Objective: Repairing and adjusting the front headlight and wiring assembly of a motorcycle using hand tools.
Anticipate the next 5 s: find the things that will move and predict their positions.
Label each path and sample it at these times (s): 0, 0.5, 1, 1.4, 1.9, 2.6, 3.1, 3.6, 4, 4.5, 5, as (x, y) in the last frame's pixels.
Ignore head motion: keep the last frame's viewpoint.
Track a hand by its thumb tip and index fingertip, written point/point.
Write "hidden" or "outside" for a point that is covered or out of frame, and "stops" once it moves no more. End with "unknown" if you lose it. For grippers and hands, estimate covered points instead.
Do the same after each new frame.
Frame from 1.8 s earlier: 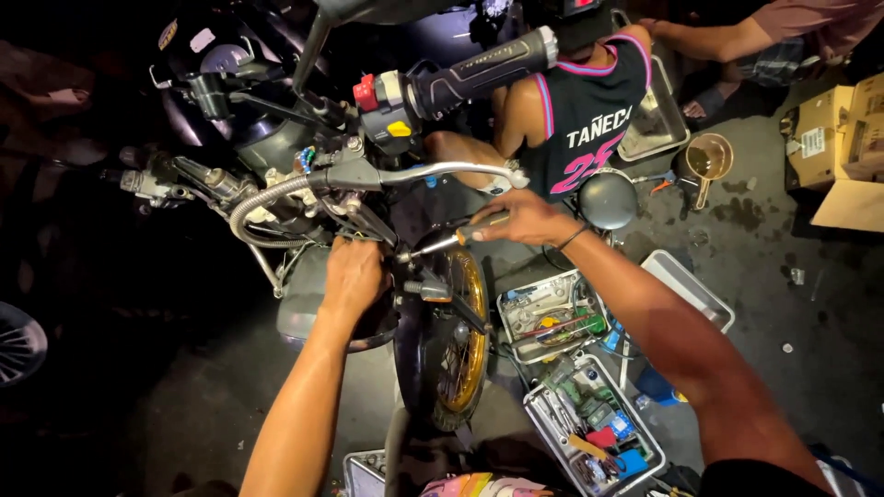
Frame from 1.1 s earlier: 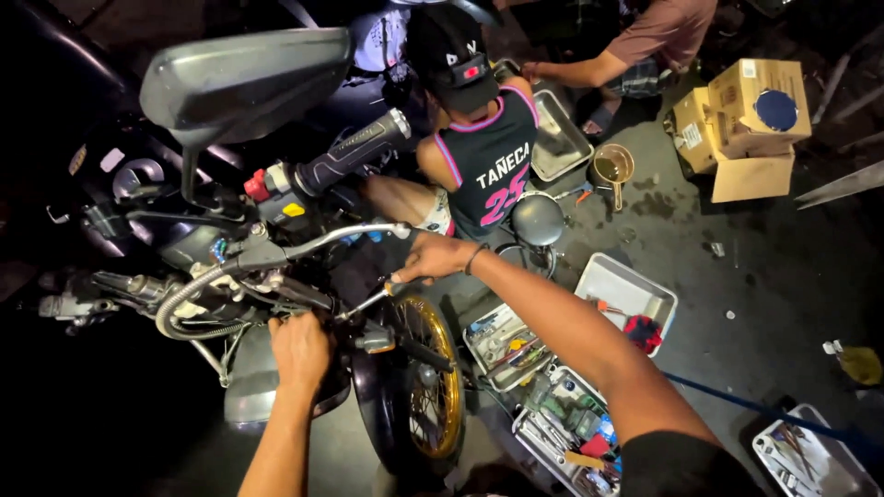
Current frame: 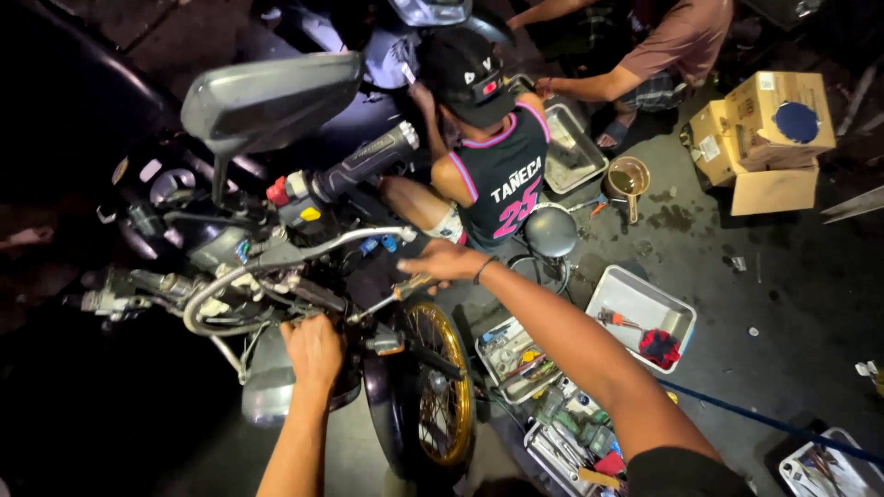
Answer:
socket driver with black and orange handle: (395, 295) (395, 295) (397, 296) (400, 298) (501, 361) (513, 466) (447, 480) (481, 480) (485, 451) (532, 433) (545, 434)
left hand: (328, 329)/(332, 335) (335, 329)/(340, 334) (339, 331)/(337, 333) (351, 316)/(342, 327) (363, 316)/(339, 331) (354, 329)/(332, 322) (468, 462)/(444, 452) (460, 477)/(448, 467) (490, 446)/(481, 444) (494, 358)/(493, 357) (509, 387)/(507, 387)
right hand: (402, 270)/(417, 283) (411, 284)/(419, 288) (408, 291)/(413, 288) (413, 286)/(420, 288) (511, 356)/(521, 380) (515, 463)/(517, 462) (446, 484)/(452, 460) (469, 480)/(471, 476) (473, 475)/(471, 458) (520, 443)/(519, 440) (538, 429)/(537, 431)

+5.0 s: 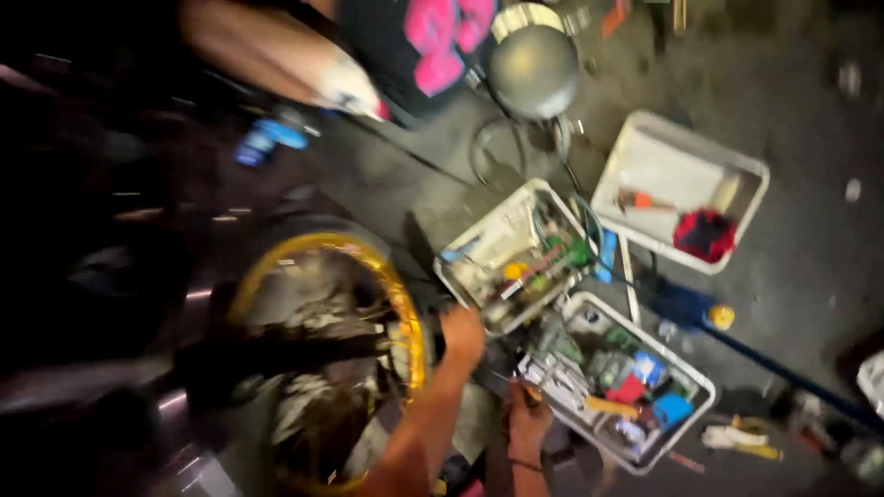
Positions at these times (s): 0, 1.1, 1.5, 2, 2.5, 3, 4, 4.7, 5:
socket driver with black and orange handle: (525, 387) outside outside (164, 446) (103, 383) outside outside outside outside
left hand: (474, 316)/(470, 315) outside outside outside outside outside outside outside outside
right hand: (513, 382)/(513, 382) outside outside (95, 487)/(155, 403) (35, 390)/(108, 421) outside outside outside outside

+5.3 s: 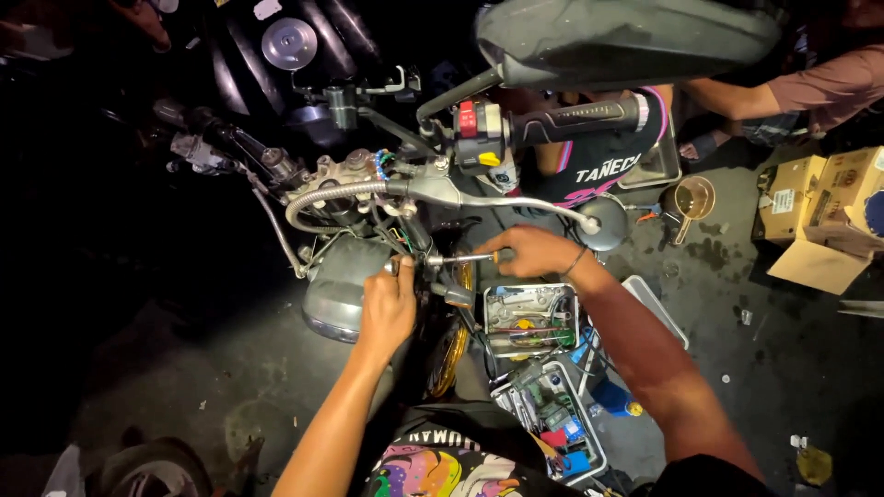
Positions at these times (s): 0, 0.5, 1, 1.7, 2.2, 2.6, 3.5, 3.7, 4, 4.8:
socket driver with black and orange handle: (486, 257) (497, 267) (491, 267) (489, 271) (490, 276) (491, 272) (492, 269) stops
right hand: (499, 275)/(476, 259) (500, 271)/(483, 271) (501, 266)/(487, 268) (497, 277)/(519, 287) (494, 293)/(503, 282) (504, 267)/(509, 281) (498, 286)/(500, 259) (510, 281)/(511, 272) (516, 285)/(507, 266) (514, 276)/(509, 255)

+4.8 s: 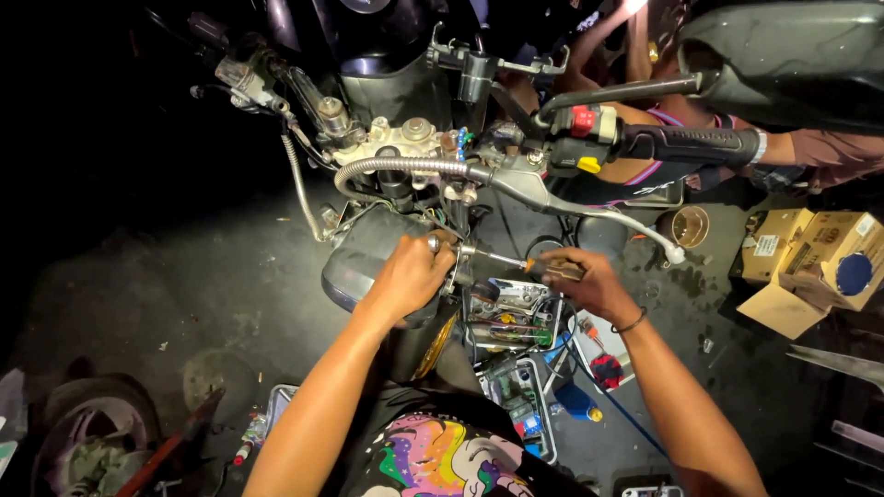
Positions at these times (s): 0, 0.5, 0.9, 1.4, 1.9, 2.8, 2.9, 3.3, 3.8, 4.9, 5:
socket driver with black and orange handle: (526, 265) (508, 261) (493, 260) (505, 264) (548, 412) (491, 339) (494, 339) (484, 344) stops
small silver combination wrench: (434, 244) (394, 255) (360, 283) (406, 338) (489, 390) (517, 295) (518, 294) (515, 299) (511, 302) hidden hidden
left hand: (445, 252)/(451, 255) (402, 244)/(429, 251) (379, 277)/(407, 290) (421, 319)/(418, 354) (492, 404)/(490, 395) (519, 299)/(515, 298) (521, 297)/(517, 294) (516, 302)/(514, 298) (511, 306)/(512, 302) (523, 306)/(529, 305) (522, 302)/(527, 307)
right hand: (543, 280)/(540, 257) (489, 270)/(482, 254) (473, 259)/(475, 254) (495, 266)/(494, 264) (548, 387)/(539, 394) (491, 335)/(490, 338) (494, 336)/(497, 338) (521, 321)/(526, 318) (523, 306)/(526, 303) (528, 306)/(529, 303) (530, 305)/(530, 305)

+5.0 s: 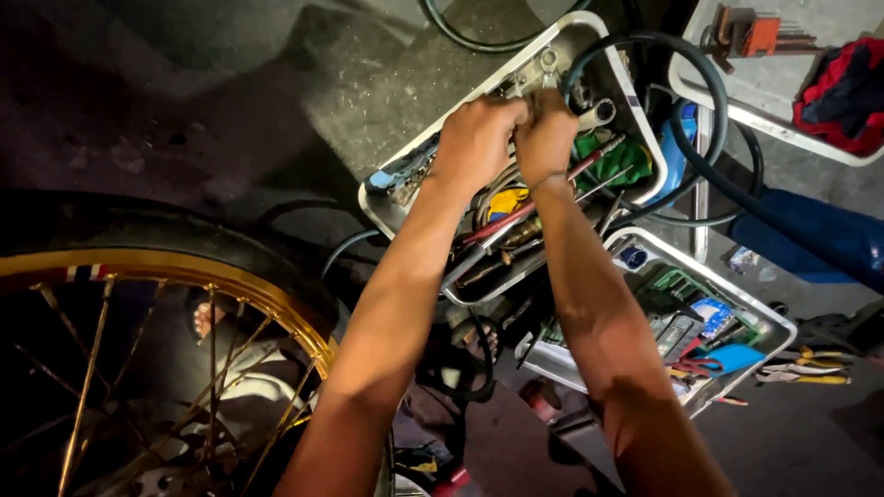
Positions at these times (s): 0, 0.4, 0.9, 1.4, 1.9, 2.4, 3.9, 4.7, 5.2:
left hand: (498, 127)/(518, 129) (510, 112)/(538, 101) outside unknown
right hand: (532, 104)/(530, 104) (551, 145)/(547, 145) outside unknown

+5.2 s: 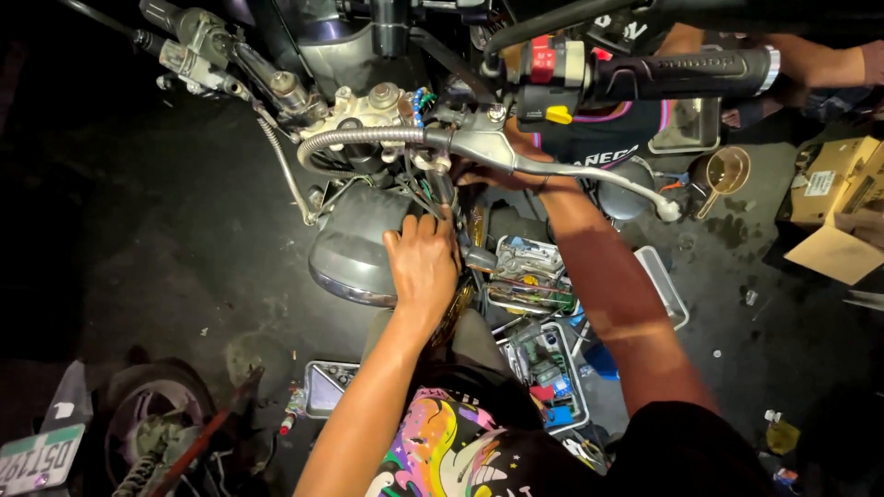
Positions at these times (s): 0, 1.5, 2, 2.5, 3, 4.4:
left hand: (448, 237)/(445, 220) (450, 232)/(442, 239) (450, 240)/(439, 239) (400, 317)/(389, 257) (377, 292)/(387, 249) (431, 217)/(430, 229)
right hand: (455, 184)/(452, 165) (453, 185)/(458, 180) (472, 202)/(463, 193) (462, 215)/(472, 212) (449, 210)/(455, 211) (459, 201)/(455, 199)

